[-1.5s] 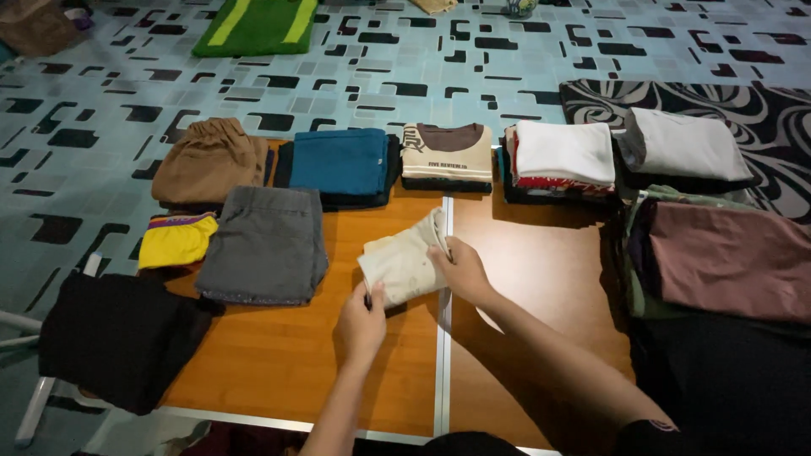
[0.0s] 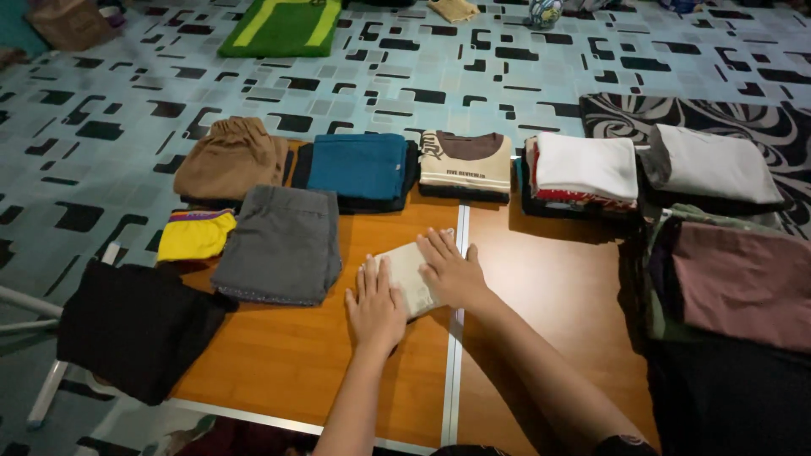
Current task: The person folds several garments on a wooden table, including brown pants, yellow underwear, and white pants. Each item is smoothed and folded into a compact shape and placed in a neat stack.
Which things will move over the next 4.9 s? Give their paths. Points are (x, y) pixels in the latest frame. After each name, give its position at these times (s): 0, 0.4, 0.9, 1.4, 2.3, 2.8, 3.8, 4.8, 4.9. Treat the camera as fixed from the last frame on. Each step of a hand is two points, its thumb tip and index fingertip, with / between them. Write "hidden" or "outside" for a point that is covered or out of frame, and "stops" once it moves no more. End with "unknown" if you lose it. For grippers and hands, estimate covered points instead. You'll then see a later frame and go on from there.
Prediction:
left hand: (393, 289)/(385, 260) (392, 288)/(385, 261) (424, 275)/(420, 239) (387, 285)/(381, 253) (385, 285)/(381, 254) (385, 284)/(380, 254) (398, 284)/(391, 255) (383, 286)/(378, 256) (382, 286)/(378, 256)
right hand: (418, 265)/(417, 239) (397, 287)/(395, 259) (427, 266)/(420, 239) (423, 266)/(418, 239) (391, 293)/(386, 268) (413, 268)/(410, 241) (427, 268)/(419, 240) (417, 268)/(413, 243) (402, 280)/(394, 255)

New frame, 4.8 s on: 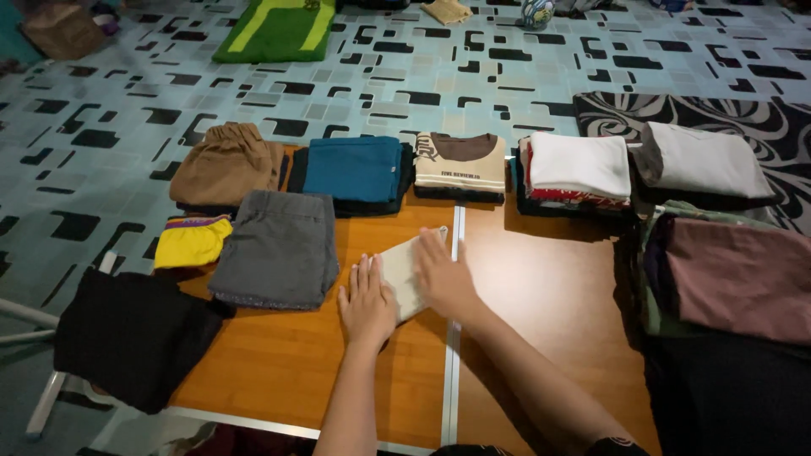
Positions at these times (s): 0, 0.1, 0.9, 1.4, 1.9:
left hand: (381, 287)/(375, 257) (379, 286)/(375, 257) (380, 287)/(375, 257) (405, 272)/(388, 241) (396, 276)/(386, 251)
right hand: (414, 268)/(410, 243) (399, 281)/(391, 255) (394, 287)/(385, 264) (420, 270)/(410, 243) (421, 268)/(410, 242)

